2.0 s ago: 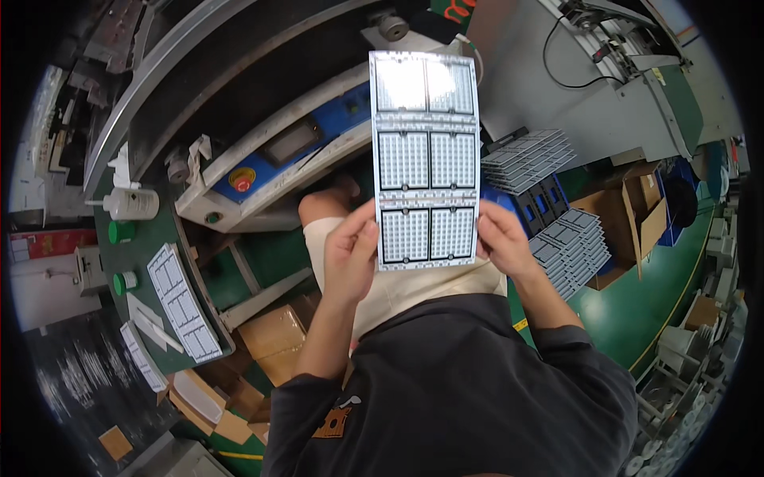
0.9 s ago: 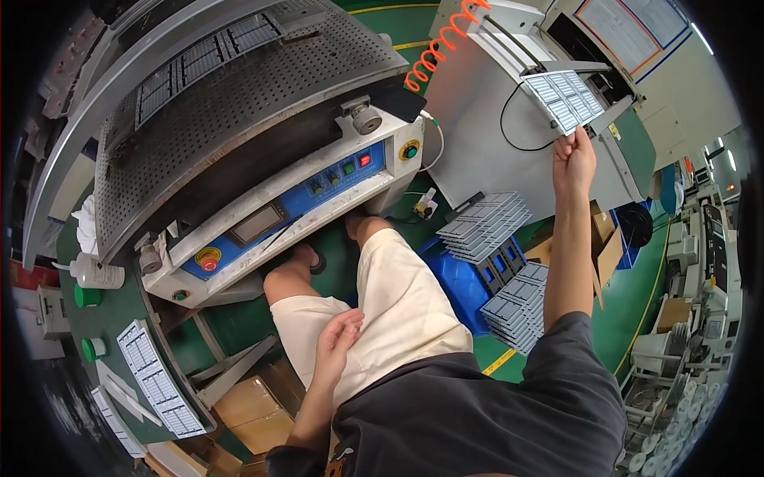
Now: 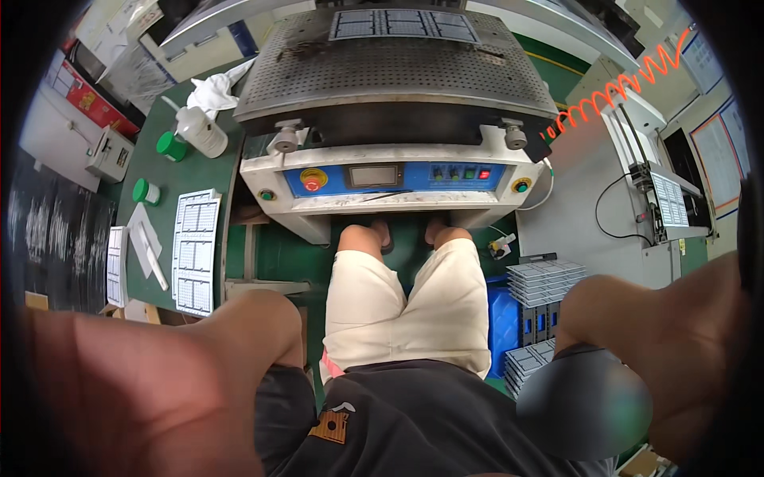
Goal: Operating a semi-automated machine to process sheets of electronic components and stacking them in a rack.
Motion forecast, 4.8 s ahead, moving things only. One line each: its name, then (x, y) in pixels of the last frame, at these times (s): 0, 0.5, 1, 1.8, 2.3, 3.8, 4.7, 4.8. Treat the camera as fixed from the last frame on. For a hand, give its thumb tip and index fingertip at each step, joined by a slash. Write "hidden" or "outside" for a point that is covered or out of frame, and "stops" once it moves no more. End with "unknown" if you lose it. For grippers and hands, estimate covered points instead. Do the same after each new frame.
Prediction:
white circuit board panel: (195, 254) (195, 254) (195, 254) (195, 254) (195, 254) (348, 281) (375, 288) (380, 289)
thin white paper sheet: hidden hidden hidden hidden hidden hidden (187, 380) (203, 413)

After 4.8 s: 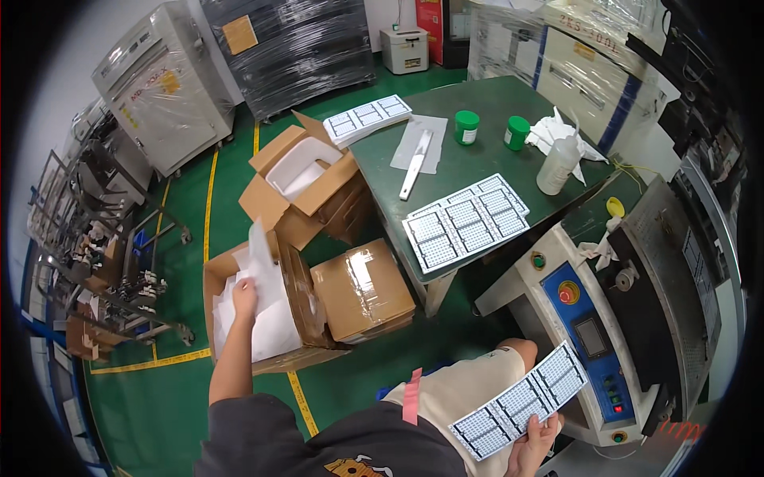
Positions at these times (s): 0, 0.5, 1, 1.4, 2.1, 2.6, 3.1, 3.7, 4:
white circuit board panel: (696, 265) (696, 265) (696, 265) (696, 265) hidden hidden hidden hidden (688, 316)
white circuit board panel: (521, 402) (512, 400) (541, 414) (612, 416) (555, 423) (587, 420) (559, 427) (569, 421) (583, 422)
thin white paper sheet: (260, 265) (269, 304) (272, 304) (272, 304) hidden hidden hidden hidden hidden
left hand: (253, 278)/(257, 282) (253, 296)/(246, 295) (420, 329)/(435, 323) (540, 411)/(551, 409) (488, 395)/(491, 399) (529, 394)/(532, 399) (501, 402)/(507, 403) (514, 394)/(517, 401) (523, 392)/(525, 399)
right hand: (532, 418)/(546, 403) (527, 415)/(536, 403) (547, 427)/(570, 408) (597, 449)/(614, 445) (688, 318)/(704, 301) (689, 330)/(705, 312) (692, 334)/(707, 315) unknown

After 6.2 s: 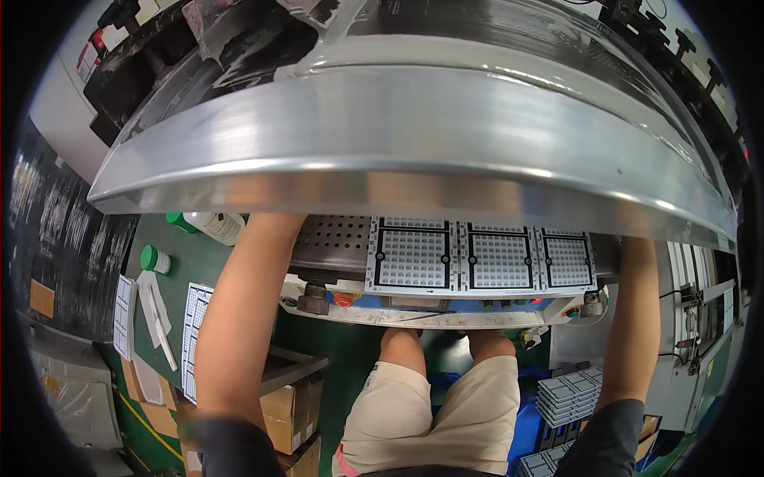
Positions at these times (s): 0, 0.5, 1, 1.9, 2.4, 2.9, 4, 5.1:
white circuit board panel: (489, 254) (489, 254) (489, 254) (500, 242) (463, 361) (478, 422) (509, 470) (573, 416)
left hand: (334, 135)/(323, 109) (304, 157)/(295, 133) (341, 147)/(331, 121) (421, 286)/(440, 279) (411, 422)/(426, 404) (399, 430)/(422, 411) outside/(458, 451) (459, 450)/(468, 437)

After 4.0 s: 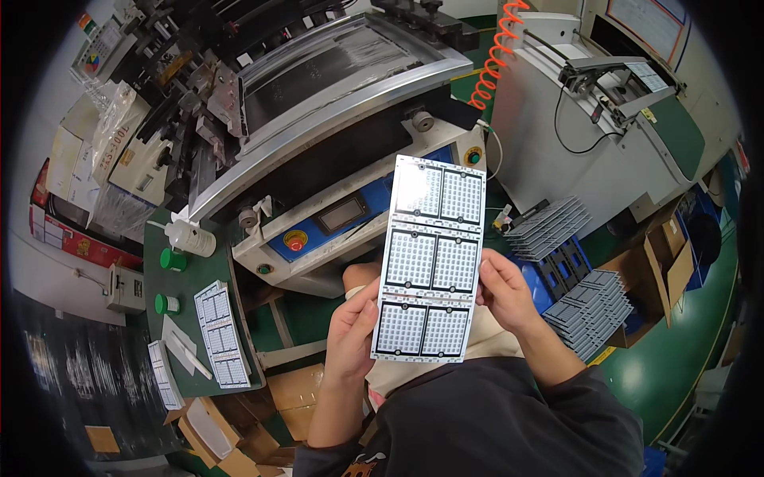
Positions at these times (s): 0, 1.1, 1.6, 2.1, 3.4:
white circuit board panel: (430, 259) (563, 250) (561, 238) (564, 222) hidden
left hand: (374, 302)/(389, 274) (430, 303)/(441, 295) unknown
right hand: (483, 262)/(461, 258) (570, 255)/(563, 264) (561, 241)/(556, 247) (546, 240)/(514, 234) (343, 298)/(318, 279)

